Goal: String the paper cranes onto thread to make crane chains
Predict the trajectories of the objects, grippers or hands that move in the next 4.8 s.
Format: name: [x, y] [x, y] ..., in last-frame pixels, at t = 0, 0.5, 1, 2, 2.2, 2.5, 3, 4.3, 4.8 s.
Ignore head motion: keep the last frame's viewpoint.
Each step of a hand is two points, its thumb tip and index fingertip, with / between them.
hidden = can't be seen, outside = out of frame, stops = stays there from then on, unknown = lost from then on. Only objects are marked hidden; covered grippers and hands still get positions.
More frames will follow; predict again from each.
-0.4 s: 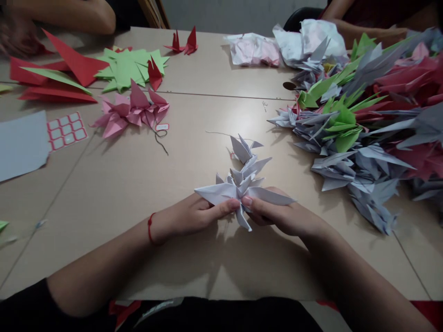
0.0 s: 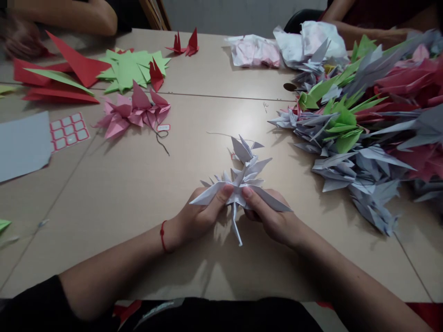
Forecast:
left hand: [231, 187]/[231, 209] [232, 190]/[226, 211] [232, 191]/[226, 208] [240, 188]/[235, 205] [234, 178]/[227, 202] [222, 170]/[226, 196] [230, 206]/[242, 202] [235, 195]/[232, 200] [230, 190]/[228, 201]
right hand: [244, 188]/[254, 214] [238, 193]/[247, 214] [241, 196]/[248, 211] [239, 200]/[241, 189] [242, 200]/[248, 179] [246, 200]/[245, 187] [251, 204]/[253, 209] [239, 205]/[242, 219] [240, 203]/[244, 217]

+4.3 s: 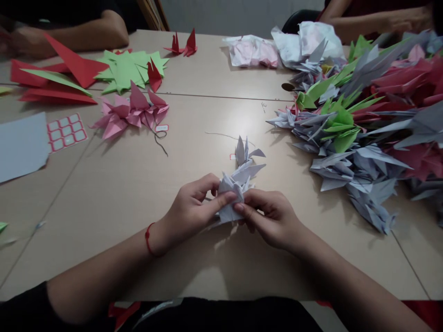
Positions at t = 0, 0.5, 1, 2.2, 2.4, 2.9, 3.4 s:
string of pale lavender paper cranes: [235, 183] [235, 187] [238, 175] [245, 178] [244, 177] [241, 178] [240, 175]
left hand: [233, 195]/[229, 200] [228, 190]/[226, 201] [235, 200]/[232, 209] [234, 204]/[226, 215] [232, 201]/[225, 214] [227, 194]/[220, 211] [227, 194]/[223, 204]
right hand: [237, 205]/[240, 219] [238, 203]/[242, 217] [241, 199]/[242, 217] [239, 203]/[238, 214] [237, 202]/[235, 210] [234, 201]/[231, 207] [244, 192]/[241, 205]

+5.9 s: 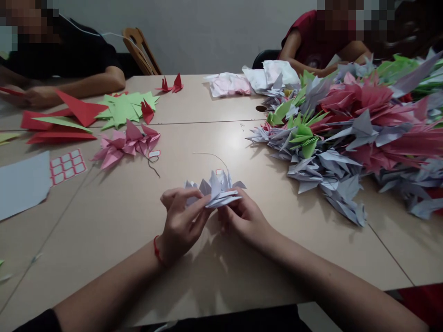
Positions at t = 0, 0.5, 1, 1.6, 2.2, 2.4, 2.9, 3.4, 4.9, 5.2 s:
string of pale lavender paper cranes: [217, 191] [215, 192] [217, 192] [212, 200] [211, 206] [211, 206] [210, 207] [211, 206] [214, 201] [215, 202]
left hand: [207, 205]/[213, 200] [213, 213]/[222, 202] [212, 212]/[221, 204] [210, 212]/[211, 229] [211, 219]/[213, 234] [208, 212]/[214, 230] [207, 215]/[211, 234] [207, 206]/[219, 214] [214, 213]/[216, 222] [215, 217]/[220, 226]
right hand: [216, 207]/[221, 205] [232, 204]/[223, 215] [245, 192]/[226, 218] [227, 204]/[223, 206] [217, 221]/[220, 227] [220, 209]/[224, 229] [220, 218]/[224, 238] [221, 205]/[223, 225] [219, 206]/[232, 222] [220, 207]/[234, 224]

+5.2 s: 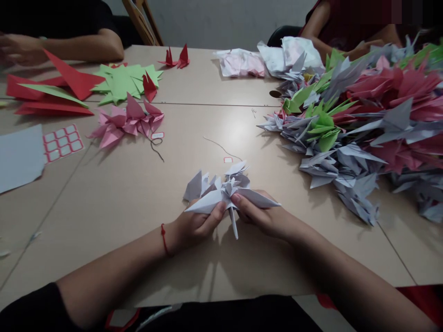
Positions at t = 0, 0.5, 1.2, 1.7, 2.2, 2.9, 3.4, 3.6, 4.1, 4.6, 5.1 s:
left hand: [224, 207]/[228, 216] [221, 199]/[220, 215] [220, 194]/[222, 204] [221, 190]/[216, 204] [219, 190]/[217, 203] [221, 196]/[222, 204] [220, 191]/[218, 205] [220, 191]/[218, 204] [221, 195]/[218, 208] [220, 191]/[220, 201] [219, 192]/[217, 207]
right hand: [232, 197]/[245, 216] [229, 206]/[237, 222] [229, 196]/[231, 205] [231, 193]/[232, 204] [227, 190]/[232, 202] [226, 191]/[229, 202] [231, 194]/[234, 206] [233, 193]/[233, 204] [232, 197]/[234, 210] [227, 199]/[221, 207] [228, 200]/[227, 211]

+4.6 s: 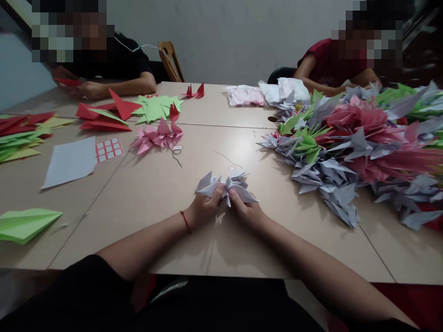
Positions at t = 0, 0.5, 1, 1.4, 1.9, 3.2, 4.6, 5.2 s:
right hand: [230, 191]/[225, 198] [231, 192]/[229, 201] [230, 190]/[231, 201] [236, 185]/[231, 195] [233, 188]/[232, 197] [228, 201]/[225, 185] [232, 193]/[239, 202] [235, 188]/[242, 202]

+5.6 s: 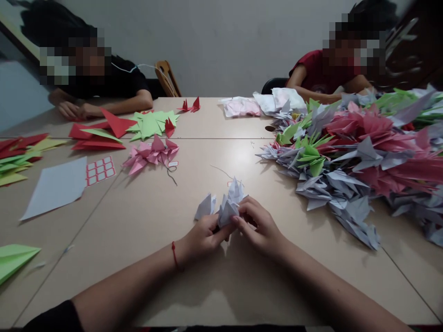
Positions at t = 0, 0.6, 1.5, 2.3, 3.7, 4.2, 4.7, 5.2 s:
string of pale lavender paper cranes: [226, 205] [224, 205] [223, 205] [230, 209] [224, 205] [224, 204] [222, 202] [216, 196]
left hand: [236, 224]/[227, 240] [229, 218]/[225, 236] [230, 217]/[223, 235] [219, 210]/[222, 216] [239, 226]/[231, 241] [237, 224]/[230, 235] [216, 198]/[211, 219] [206, 188]/[208, 201]
right hand: [234, 217]/[238, 224] [233, 219]/[230, 226] [232, 213]/[231, 224] [237, 215]/[237, 227] [237, 213]/[238, 226] [235, 215]/[239, 227] [245, 205]/[241, 200] [230, 219]/[235, 210]

